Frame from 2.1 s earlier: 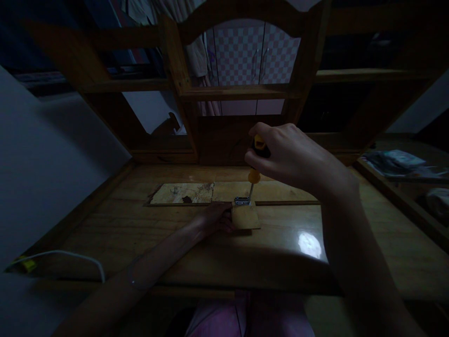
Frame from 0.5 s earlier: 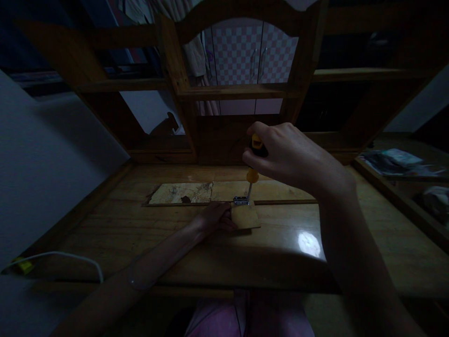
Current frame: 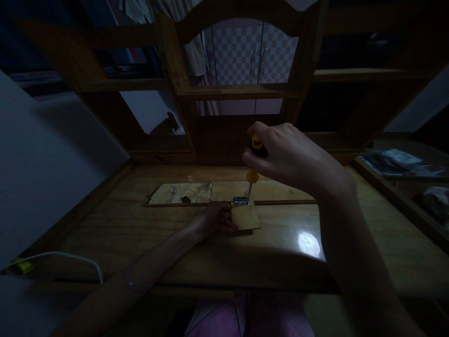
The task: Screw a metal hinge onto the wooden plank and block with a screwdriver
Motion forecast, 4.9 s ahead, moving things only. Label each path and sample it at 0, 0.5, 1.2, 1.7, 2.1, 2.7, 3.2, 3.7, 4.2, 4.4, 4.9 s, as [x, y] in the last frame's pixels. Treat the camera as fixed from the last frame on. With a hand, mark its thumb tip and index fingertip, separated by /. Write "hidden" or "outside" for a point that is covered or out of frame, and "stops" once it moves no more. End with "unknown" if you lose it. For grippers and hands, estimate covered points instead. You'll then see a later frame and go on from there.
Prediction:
left hand: [230, 207]/[237, 211] [230, 203]/[237, 210] [231, 203]/[234, 210] [233, 202]/[235, 209] [232, 203]/[235, 209] [230, 201]/[235, 210] [237, 201]/[240, 209] [239, 203]/[242, 210] [240, 206]/[241, 213] [240, 209]/[241, 213] [239, 210]/[239, 214]
right hand: [248, 151]/[250, 138] [247, 151]/[249, 138] [247, 151]/[248, 137] [248, 151]/[249, 139] [248, 151]/[250, 140] [247, 154]/[254, 147] [254, 150]/[266, 151] [259, 157]/[254, 141] [255, 157]/[260, 153] [257, 158]/[256, 148] [259, 154]/[264, 148]

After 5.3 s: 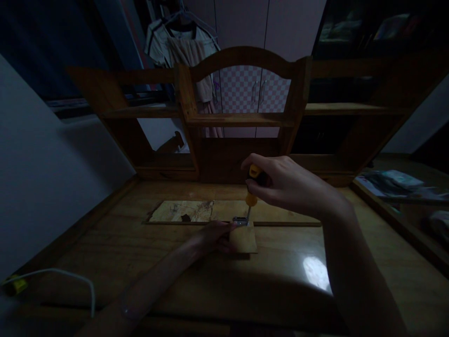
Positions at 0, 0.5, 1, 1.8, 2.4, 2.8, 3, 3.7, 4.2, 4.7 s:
right hand: [253, 185]/[244, 172] [259, 191]/[247, 178] [251, 182]/[250, 176] [250, 177]/[254, 177] [251, 179]/[259, 179] [248, 181]/[249, 176] [253, 183]/[248, 175] [244, 180]/[242, 165] [247, 180]/[241, 158] [251, 184]/[241, 167]

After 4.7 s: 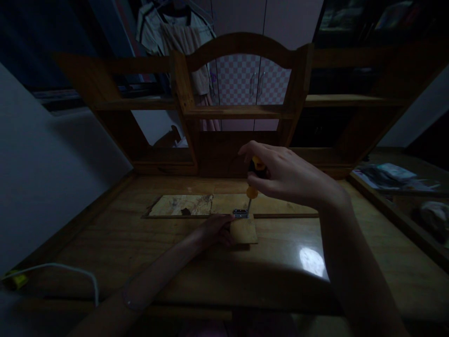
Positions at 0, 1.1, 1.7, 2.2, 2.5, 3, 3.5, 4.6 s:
right hand: [251, 175]/[241, 159] [250, 172]/[244, 153] [249, 171]/[244, 156] [249, 171]/[251, 160] [251, 174]/[244, 160] [250, 171]/[245, 157] stops

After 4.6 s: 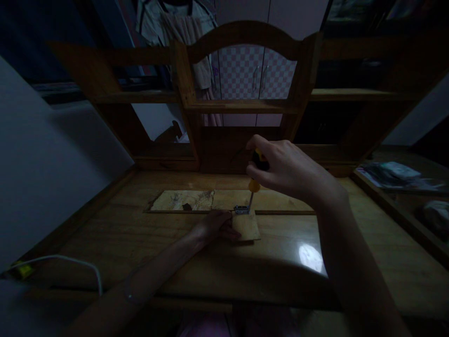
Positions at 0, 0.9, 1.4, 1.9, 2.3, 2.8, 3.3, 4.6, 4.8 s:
right hand: [252, 165]/[248, 152] [252, 164]/[249, 151] [253, 164]/[249, 151] [252, 164]/[249, 150] [252, 164]/[249, 151] [252, 164]/[249, 152] [252, 164]/[249, 151] [255, 160]/[259, 157] [254, 166]/[255, 167]

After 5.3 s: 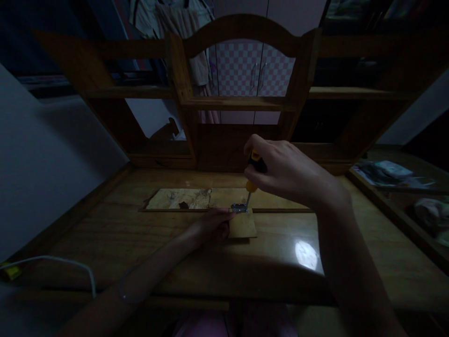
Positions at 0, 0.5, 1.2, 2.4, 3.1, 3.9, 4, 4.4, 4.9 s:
yellow and black screwdriver: [252, 183] [245, 184] [250, 182] [262, 184] [252, 177] [248, 183] [248, 182] [251, 178] [252, 178]
right hand: [249, 166]/[248, 156] [245, 167]/[238, 158] [248, 163]/[241, 158] [257, 162]/[253, 159] [250, 159]/[243, 152] [245, 163]/[242, 161] [245, 162]/[242, 159] [247, 161]/[246, 154] [246, 158]/[249, 153]

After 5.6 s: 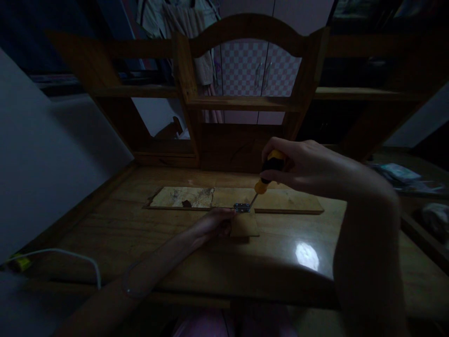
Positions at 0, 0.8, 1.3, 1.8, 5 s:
yellow and black screwdriver: [263, 183] [264, 179] [262, 176] [260, 174] hidden
small wooden block with metal hinge: [244, 224] [243, 223] [243, 223] [243, 223] [349, 217]
long worn wooden plank: [234, 198] [234, 198] [234, 198] [234, 198] [323, 192]
left hand: [239, 212]/[236, 219] [238, 212]/[235, 218] [237, 212]/[235, 217] [239, 211]/[237, 217] [325, 204]/[317, 181]
right hand: [264, 175]/[263, 164] [262, 163]/[272, 159] [261, 159]/[268, 148] [257, 160]/[268, 159] unknown

